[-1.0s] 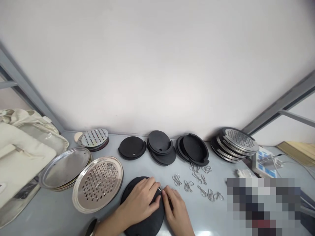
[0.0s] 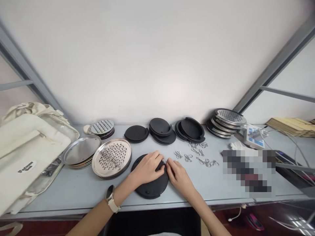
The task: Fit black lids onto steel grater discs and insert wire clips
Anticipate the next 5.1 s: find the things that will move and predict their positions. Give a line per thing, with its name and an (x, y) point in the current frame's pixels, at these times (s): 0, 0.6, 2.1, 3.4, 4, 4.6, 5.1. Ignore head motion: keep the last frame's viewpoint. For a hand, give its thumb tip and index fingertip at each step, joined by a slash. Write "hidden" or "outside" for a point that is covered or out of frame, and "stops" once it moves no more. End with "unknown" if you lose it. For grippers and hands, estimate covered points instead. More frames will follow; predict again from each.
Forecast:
round black lid: (150, 176) (149, 178) (149, 182) stops

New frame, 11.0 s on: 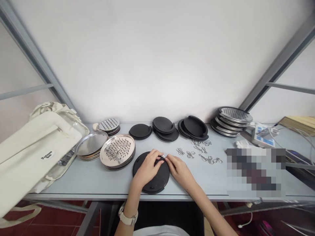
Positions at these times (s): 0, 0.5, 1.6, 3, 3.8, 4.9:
left hand: (162, 161)/(166, 157) (162, 161)/(167, 159) (161, 162)/(162, 152) (162, 162)/(166, 156) (161, 162)/(165, 160) (163, 168)/(164, 165)
right hand: (167, 159)/(167, 165) (168, 161)/(167, 165) (169, 159)/(166, 161) (167, 160)/(161, 155) (167, 160)/(162, 157) (168, 160)/(166, 160)

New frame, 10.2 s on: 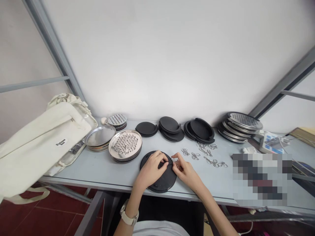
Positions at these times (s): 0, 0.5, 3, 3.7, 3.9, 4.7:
left hand: (166, 163)/(169, 164) (167, 162)/(169, 163) (200, 214)/(209, 214) (166, 164)/(171, 158) stops

